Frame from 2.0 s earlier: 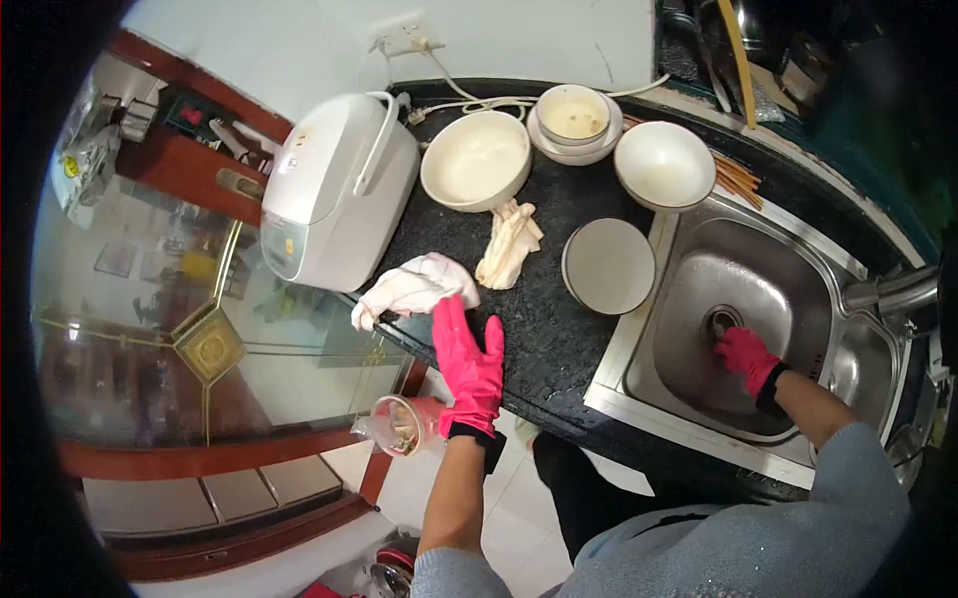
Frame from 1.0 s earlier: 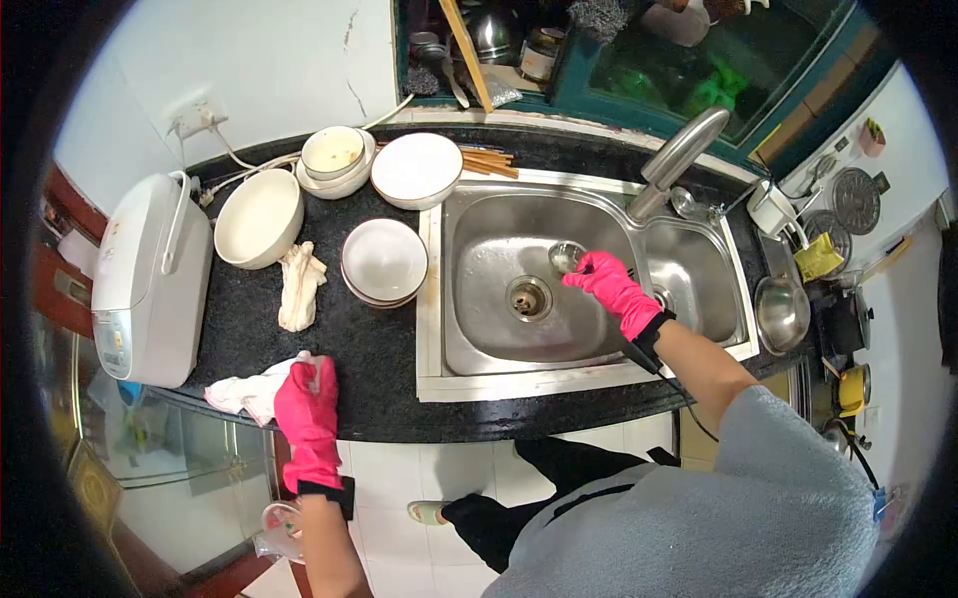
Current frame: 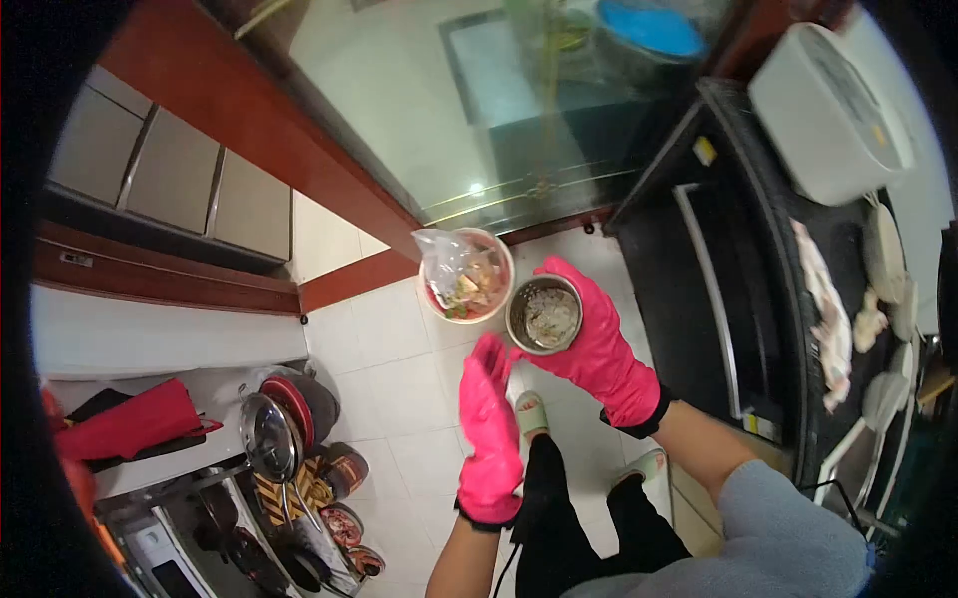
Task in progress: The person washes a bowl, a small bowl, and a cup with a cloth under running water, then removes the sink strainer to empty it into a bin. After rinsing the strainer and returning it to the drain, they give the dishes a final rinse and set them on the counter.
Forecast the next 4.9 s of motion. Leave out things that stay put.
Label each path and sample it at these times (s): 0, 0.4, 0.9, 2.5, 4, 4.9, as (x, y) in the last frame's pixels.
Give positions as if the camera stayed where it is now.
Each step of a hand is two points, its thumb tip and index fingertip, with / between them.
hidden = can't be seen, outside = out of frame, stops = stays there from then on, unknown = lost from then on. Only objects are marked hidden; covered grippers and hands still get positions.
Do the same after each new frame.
metal sink strainer: (543, 314) (486, 292) (485, 295) (802, 457) hidden hidden
white bowl with brown rim: (903, 366) (903, 366) (903, 366) (903, 366) (843, 503) (853, 525)
left hand: (474, 364)/(489, 340) (421, 382)/(445, 373) (435, 364)/(461, 355) (872, 461)/(876, 438) (844, 501)/(837, 495) (860, 500)/(852, 500)
right hand: (523, 354)/(552, 271) (478, 306)/(495, 280) (475, 315)/(495, 277) (809, 459)/(806, 459) (869, 510)/(867, 508) (860, 537)/(861, 530)

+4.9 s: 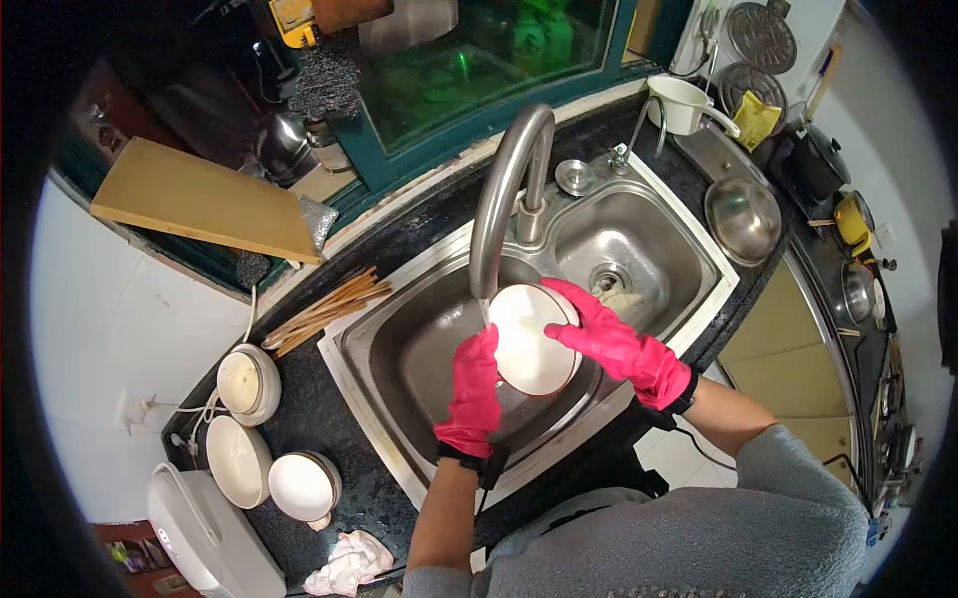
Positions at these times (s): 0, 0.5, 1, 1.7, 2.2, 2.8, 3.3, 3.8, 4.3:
white bowl with brown rim: (534, 338) (513, 352) (498, 353) (504, 322) (475, 336) (471, 367) (466, 357) (461, 354) (456, 355)
wet beige dishcloth: (620, 303) (620, 303) (620, 303) (602, 309) (601, 288) (484, 347) (501, 409) (488, 392) (480, 378)
left hand: (492, 333)/(500, 337) (491, 334)/(494, 341) (467, 348)/(481, 337) (479, 323)/(456, 302) (465, 326)/(440, 309) (463, 353)/(444, 331) (454, 355)/(432, 336) stops
right hand: (552, 333)/(547, 285) (537, 348)/(527, 289) (525, 324)/(507, 309) (595, 316)/(587, 302) (615, 303)/(597, 285) (499, 346)/(495, 338) (481, 397)/(476, 384) (482, 376)/(484, 363) (487, 365)/(485, 360)

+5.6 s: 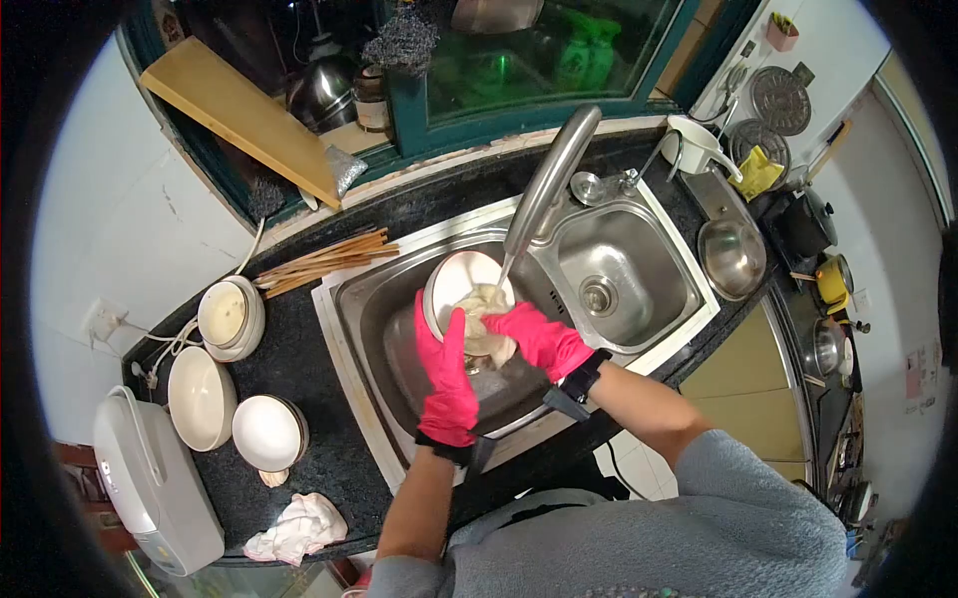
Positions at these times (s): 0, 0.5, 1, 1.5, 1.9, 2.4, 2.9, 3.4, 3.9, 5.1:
white bowl with brown rim: (465, 296) (459, 328) (469, 326) (470, 326) (472, 315) (479, 331) (489, 338) (478, 326) (474, 306) (483, 327)
wet beige dishcloth: (485, 324) (489, 322) (473, 322) (472, 334) (477, 339) (487, 322) (489, 303) (493, 342) (490, 339) (498, 333)
left hand: (456, 313)/(435, 291) (440, 318)/(427, 298) (463, 315)/(453, 290) (457, 318)/(444, 297) (458, 319)/(439, 297) (464, 331)/(444, 301) (475, 327)/(463, 296) (457, 322)/(445, 295) (466, 322)/(450, 293) (446, 343)/(439, 293)
right hand: (487, 319)/(489, 320) (491, 327)/(481, 312) (493, 350)/(477, 335) (497, 370)/(472, 356) (491, 378)/(481, 347) (490, 342)/(478, 315) (500, 306)/(494, 284) (486, 351)/(491, 353) (496, 316)/(491, 316) (502, 323)/(503, 301)

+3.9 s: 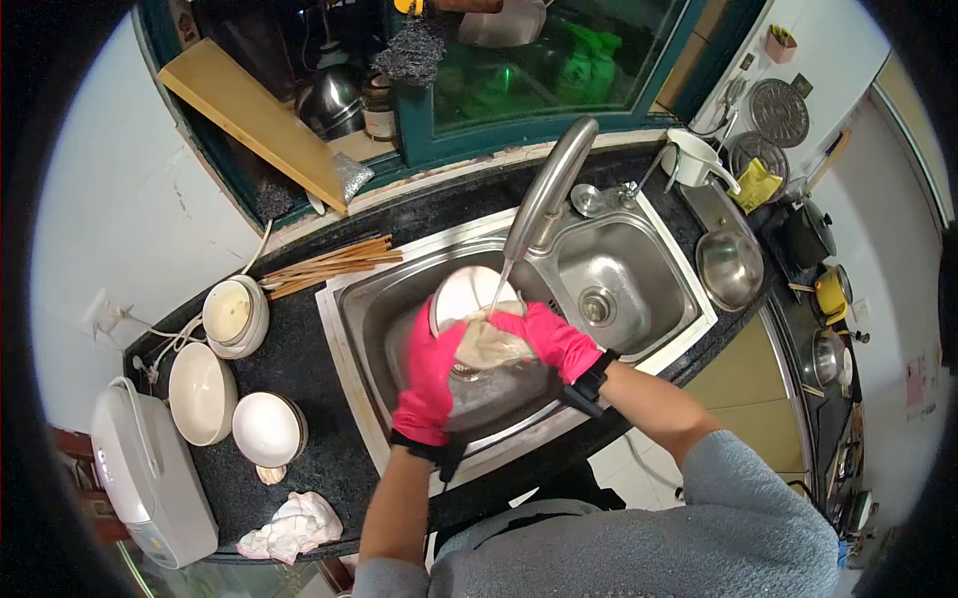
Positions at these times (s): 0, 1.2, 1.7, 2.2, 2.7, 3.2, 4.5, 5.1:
white bowl with brown rim: (474, 311) (483, 333) (484, 312) (498, 341) (493, 320) (484, 322) (493, 303) (481, 320)
wet beige dishcloth: (489, 344) (498, 340) (512, 341) (526, 300) (494, 288) (508, 282) (532, 335) (539, 343)
left hand: (466, 326)/(451, 298) (446, 347)/(440, 298) (481, 389)/(477, 351) (499, 372)/(495, 361) (511, 339)/(513, 323) (507, 341)/(502, 325) (480, 284)/(489, 276) (524, 343)/(525, 327)
right hand: (495, 322)/(491, 322) (502, 329)/(503, 308) (521, 325)/(527, 318) (540, 281)/(521, 286) (509, 320)/(508, 288) (505, 318)/(496, 297) (520, 320)/(511, 298) (543, 329)/(529, 312)

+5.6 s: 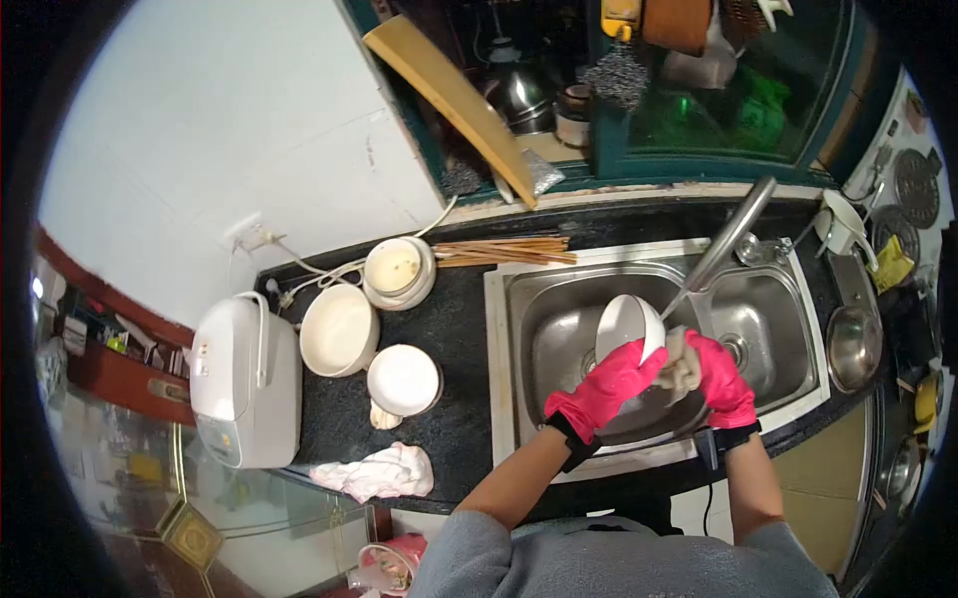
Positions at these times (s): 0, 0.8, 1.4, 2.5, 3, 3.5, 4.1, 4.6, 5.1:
white bowl with brown rim: (630, 332) (635, 331) (640, 327) (649, 348) (638, 334) (646, 342) (641, 332) (631, 329) (672, 321)
wet beige dishcloth: (678, 363) (686, 361) (679, 375) (649, 401) stops
left hand: (668, 356)/(669, 355) (676, 353)/(679, 349) (679, 343)/(686, 347) (645, 408)/(660, 386) (643, 400)/(655, 364) (590, 335)/(592, 307) (620, 351)/(623, 351) (622, 357)/(619, 344) (644, 314)/(648, 297)
right hand: (690, 347)/(680, 345) (705, 333)/(693, 329) (698, 344)/(685, 340) (684, 376)/(679, 350) (675, 337)/(666, 318) (678, 347)/(665, 336) (674, 333)/(664, 319) (674, 343)/(667, 300) (698, 328)/(705, 296)

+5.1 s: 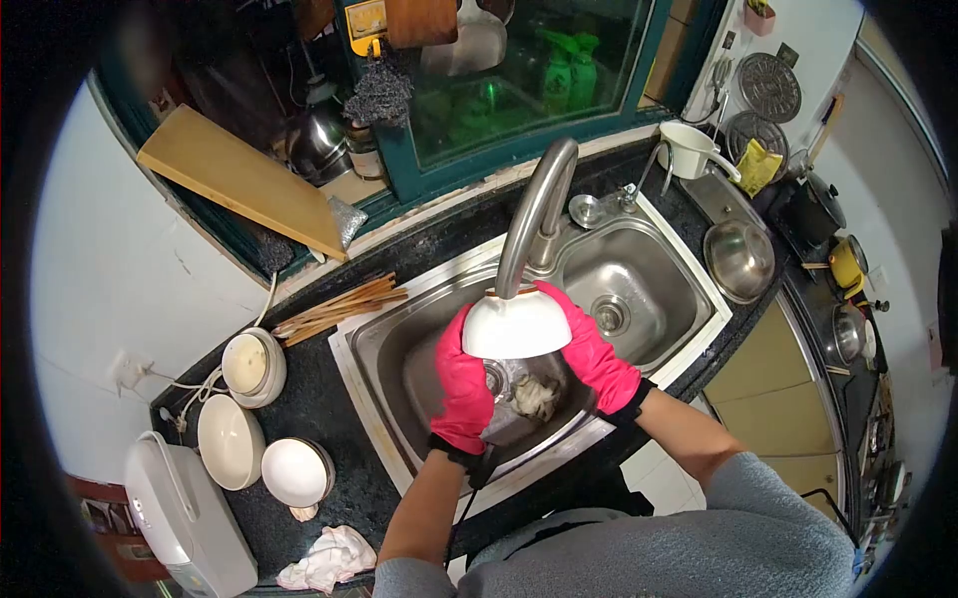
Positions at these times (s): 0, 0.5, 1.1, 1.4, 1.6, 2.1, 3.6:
white bowl with brown rim: (515, 324) (508, 346) (509, 336) (503, 317) (515, 314) (504, 367) (224, 437)
left hand: (481, 330)/(482, 310) (490, 387)/(490, 356) (495, 364)/(482, 306) (505, 333)/(487, 289) (515, 329)/(492, 283) (500, 403)/(490, 340) (220, 465)/(224, 459)
right hand: (547, 320)/(543, 285) (534, 339)/(533, 349) (531, 325)/(537, 336) (544, 313)/(530, 287) (566, 306)/(558, 281) (562, 190)/(548, 185) (583, 387)/(570, 377)

